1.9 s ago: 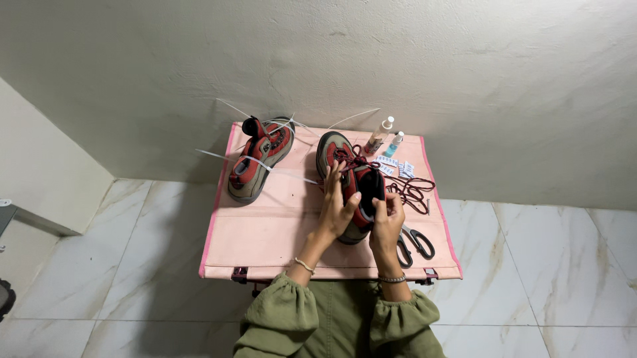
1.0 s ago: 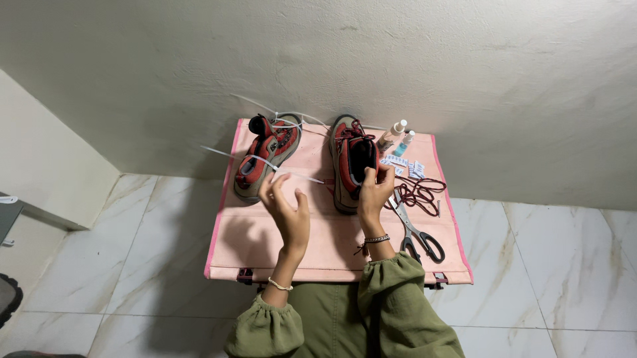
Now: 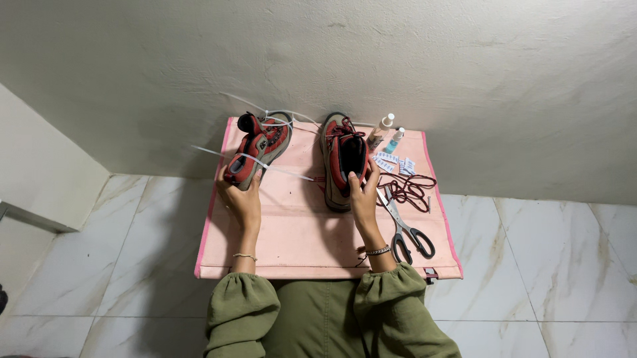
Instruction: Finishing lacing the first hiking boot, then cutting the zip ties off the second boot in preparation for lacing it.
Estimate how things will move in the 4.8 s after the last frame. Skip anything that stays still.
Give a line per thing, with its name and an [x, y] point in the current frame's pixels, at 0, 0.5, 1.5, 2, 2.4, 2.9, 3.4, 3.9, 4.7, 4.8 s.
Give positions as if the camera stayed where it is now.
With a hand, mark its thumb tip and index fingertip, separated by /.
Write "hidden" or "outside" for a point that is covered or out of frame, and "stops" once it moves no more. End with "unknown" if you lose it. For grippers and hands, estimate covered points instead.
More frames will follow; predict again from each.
unlaced hiking boot with zip ties: [258, 150] [216, 168] [264, 231] [293, 236] [291, 231] [298, 236] [298, 236] [298, 231] [302, 237] [302, 239]
left hand: [261, 179]/[224, 171] [226, 194]/[189, 202] [245, 258]/[219, 231] [271, 256]/[260, 225] [266, 243]/[251, 226] [283, 230]/[265, 229] [293, 251]/[259, 222] [304, 257]/[257, 217] [305, 271]/[272, 230] [309, 268]/[273, 229]
right hand: [354, 177]/[373, 160] [359, 175]/[372, 159] [333, 227]/[333, 208] [348, 235]/[344, 223] [336, 243]/[334, 225] [328, 269]/[332, 230] [327, 268]/[336, 230] [317, 260]/[330, 221] [309, 267]/[317, 207] [310, 267]/[318, 209]

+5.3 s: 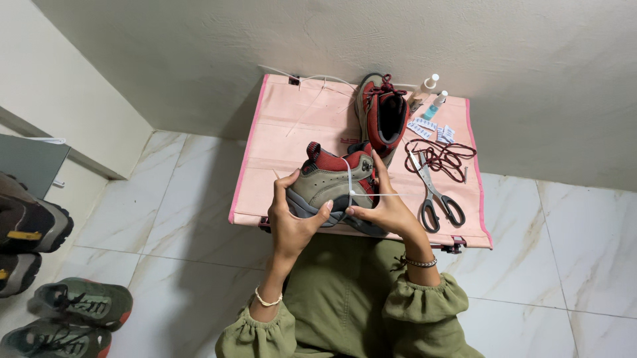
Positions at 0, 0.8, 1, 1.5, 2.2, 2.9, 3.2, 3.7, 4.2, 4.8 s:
unlaced hiking boot with zip ties: [332, 186] [326, 186] [322, 182] [324, 175] [317, 171] [343, 172] [352, 182] [324, 186] [300, 195] [325, 201]
left hand: [331, 211]/[299, 179] [321, 203]/[283, 171] [315, 192]/[276, 165] [275, 178]/[248, 173] [356, 198]/[317, 177] [392, 252]/[346, 204] [384, 251]/[327, 197] [357, 229]/[284, 205] [240, 216]/[242, 199] [256, 213]/[265, 194]
right hand: [347, 215]/[374, 150] [356, 221]/[352, 191] [366, 211]/[364, 188] [392, 205]/[403, 166] [389, 220]/[409, 181] [369, 219]/[407, 191] [368, 230]/[388, 199] [357, 250]/[360, 213] [372, 227]/[394, 182] [374, 228]/[398, 182]

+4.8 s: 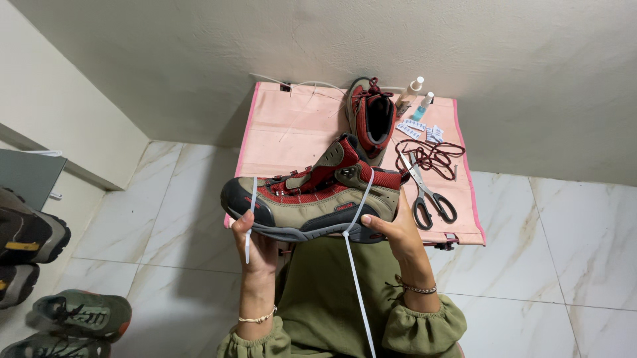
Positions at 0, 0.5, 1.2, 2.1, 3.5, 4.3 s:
unlaced hiking boot with zip ties: [315, 199] [314, 196] [322, 203] [358, 198] [348, 204] [307, 195]
left hand: [247, 213]/[256, 194] [235, 211]/[248, 189] [324, 265]/[272, 199] [330, 263]/[290, 209] [355, 253]/[334, 236] [277, 209]/[262, 192]
right hand: [363, 223]/[385, 179] [371, 226]/[393, 177] [337, 247]/[392, 182] [390, 244]/[372, 203] [389, 246]/[378, 179] [387, 209]/[380, 189]

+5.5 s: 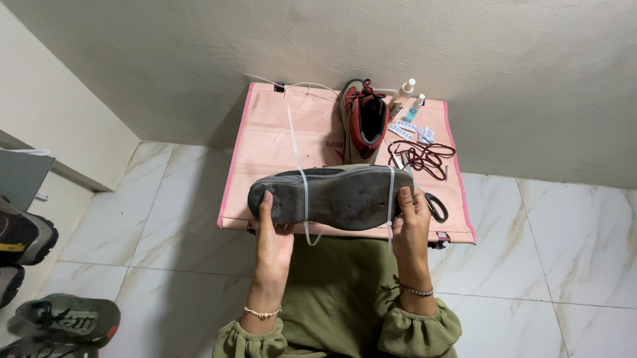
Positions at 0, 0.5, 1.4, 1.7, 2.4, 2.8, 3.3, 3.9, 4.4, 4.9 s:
unlaced hiking boot with zip ties: [331, 197] [319, 193] [310, 183] [321, 192] [303, 186] [297, 189] [303, 187] [308, 190] [298, 184] [297, 185]
black-handled scissors: [420, 193] [420, 193] [420, 193] [420, 193] [420, 193] [420, 193] [420, 193] [419, 193] [410, 191] [405, 216]
left hand: [269, 184]/[268, 197] [249, 206]/[246, 204] [233, 230]/[235, 200] [251, 205]/[263, 186] [231, 202]/[236, 186] [240, 211]/[224, 209] [248, 176]/[246, 168] [298, 207]/[300, 197] [343, 213]/[342, 205] [345, 218]/[342, 208]
right hand: [409, 194]/[403, 197] [431, 210]/[426, 215] [398, 223]/[389, 196] [380, 251]/[418, 196] [380, 217]/[389, 182] [367, 213]/[374, 186] [336, 231]/[349, 192] [409, 212]/[417, 198] [397, 219]/[424, 211] [399, 240]/[402, 235]

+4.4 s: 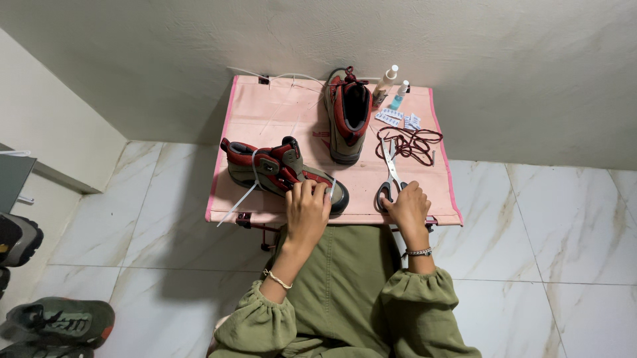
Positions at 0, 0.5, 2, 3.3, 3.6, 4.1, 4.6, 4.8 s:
unlaced hiking boot with zip ties: [282, 174] [281, 175] [273, 176] [283, 153] stops
black-handled scissors: [393, 176] [386, 199] [359, 191] [336, 233] [335, 231] [334, 230] [327, 229] [327, 226]
left hand: [328, 201]/[326, 193] [331, 207]/[328, 196] [300, 196]/[254, 198] [300, 195]/[299, 194] [300, 197]/[296, 198] [298, 193]/[300, 194] [302, 194]/[300, 193] [303, 194]/[301, 193]
right hand: [384, 207]/[410, 196] [384, 225]/[388, 221] [348, 215]/[359, 204] [345, 240]/[341, 267] [346, 232]/[337, 265] [345, 233]/[334, 266] [332, 241]/[329, 264] [330, 238]/[330, 258]

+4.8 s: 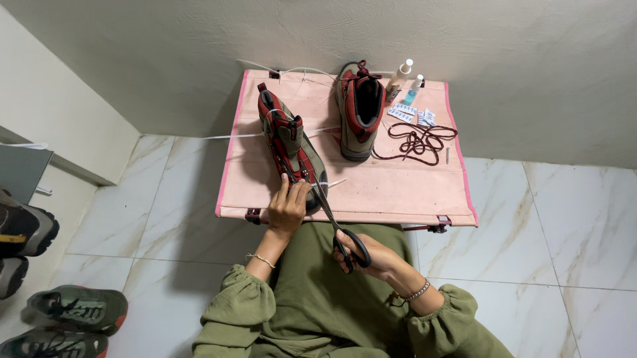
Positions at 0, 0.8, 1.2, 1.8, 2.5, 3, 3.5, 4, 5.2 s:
black-handled scissors: [334, 226] [330, 220] [326, 211] [331, 221] stops
left hand: [312, 192]/[310, 190] [314, 192]/[312, 188] [331, 222]/[309, 223] [350, 229]/[327, 232] [355, 234]/[341, 237] [353, 234]/[340, 233] [355, 238]/[342, 233] [366, 237]/[340, 241] [354, 245]/[350, 255]
right hand: [338, 236]/[338, 256] [325, 230]/[330, 249] [327, 234]/[333, 250] [329, 230]/[338, 245] [330, 229]/[340, 244] [331, 230]/[344, 245] [327, 234]/[344, 251] stops

